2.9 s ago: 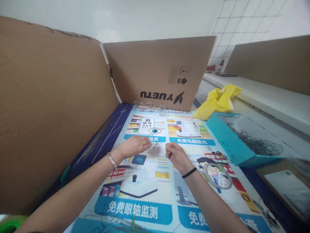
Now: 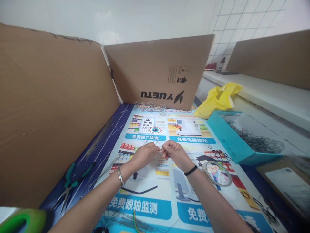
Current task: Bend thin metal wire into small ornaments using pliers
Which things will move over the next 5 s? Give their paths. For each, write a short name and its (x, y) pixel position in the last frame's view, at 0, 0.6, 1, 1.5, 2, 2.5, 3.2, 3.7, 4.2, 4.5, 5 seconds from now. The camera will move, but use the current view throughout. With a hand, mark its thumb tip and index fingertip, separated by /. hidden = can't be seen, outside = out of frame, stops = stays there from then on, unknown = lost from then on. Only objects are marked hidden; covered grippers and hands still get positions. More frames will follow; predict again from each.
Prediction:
linked wire ornament: (160, 150) (157, 150) (159, 150) (152, 144) stops
left hand: (158, 152)/(161, 153) (151, 151)/(152, 155) (153, 153)/(156, 152) (146, 137)/(144, 139) (147, 140)/(146, 141) (147, 135)/(145, 137) (149, 135)/(148, 137) (153, 139)/(150, 136) (153, 140)/(150, 136) (152, 139)/(150, 137) (151, 136)/(150, 137)
right hand: (164, 145)/(164, 149) (159, 152)/(157, 151) (164, 151)/(163, 155) (159, 141)/(158, 144) (159, 144)/(159, 148) (158, 145)/(159, 149) (158, 147)/(158, 150) stops

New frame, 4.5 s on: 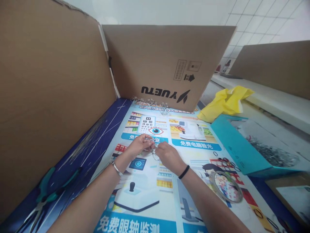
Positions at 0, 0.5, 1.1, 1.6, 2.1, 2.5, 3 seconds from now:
linked wire ornament: (154, 148) (153, 149) (153, 149) (155, 139) (151, 139) (155, 141) (157, 166)
left hand: (155, 142)/(152, 139) (154, 139)/(151, 140) (154, 140)/(151, 141) (145, 132)/(145, 134) unknown
right hand: (159, 152)/(158, 155) (158, 152)/(159, 157) (157, 151)/(159, 157) (168, 138)/(168, 140) (165, 141)/(165, 143) (163, 142)/(162, 144) (180, 156)/(179, 158)

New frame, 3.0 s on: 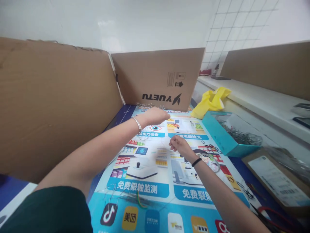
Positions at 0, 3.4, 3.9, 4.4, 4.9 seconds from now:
left hand: (164, 123)/(165, 123) (160, 148)/(161, 150) (158, 147)/(160, 148) (166, 155)/(169, 155) (166, 155)/(169, 155)

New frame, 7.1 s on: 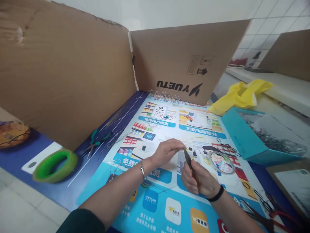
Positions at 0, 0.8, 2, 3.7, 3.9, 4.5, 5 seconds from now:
length of thin metal wire: (187, 144) (179, 136) (189, 150) hidden hidden hidden (214, 147)
yellow-handled pliers: (191, 166) (187, 154) (187, 164) stops
left hand: (182, 148)/(186, 149) (173, 139)/(175, 140) (184, 148)/(185, 151) unknown
right hand: (191, 160)/(190, 176) (185, 156)/(184, 157) (196, 147)/(194, 150) unknown

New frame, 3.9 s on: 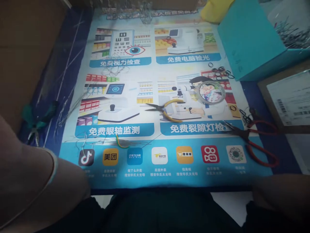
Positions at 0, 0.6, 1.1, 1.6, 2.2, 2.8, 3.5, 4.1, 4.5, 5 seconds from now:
length of thin metal wire: hidden hidden (205, 74) (203, 83) (201, 83) (203, 77) (200, 85) (186, 66) stops

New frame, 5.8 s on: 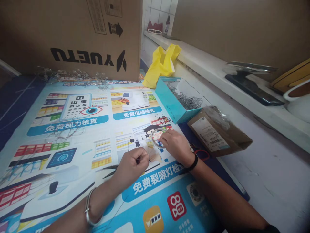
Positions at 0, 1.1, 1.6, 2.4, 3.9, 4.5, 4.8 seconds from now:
length of thin metal wire: (143, 134) (158, 153) (163, 149) (173, 143) (163, 147) (156, 132) (155, 131)
left hand: (147, 158)/(140, 164) (153, 151)/(150, 157) (158, 147)/(154, 153) (165, 157)/(169, 151) (164, 145)/(161, 152) (147, 135)/(149, 136) (145, 134)/(146, 134)
right hand: (161, 138)/(163, 142) (170, 173)/(161, 166) (164, 162)/(164, 155) (179, 137)/(177, 145) (167, 149)/(163, 149) (165, 128)/(166, 132) (165, 129)/(166, 132)

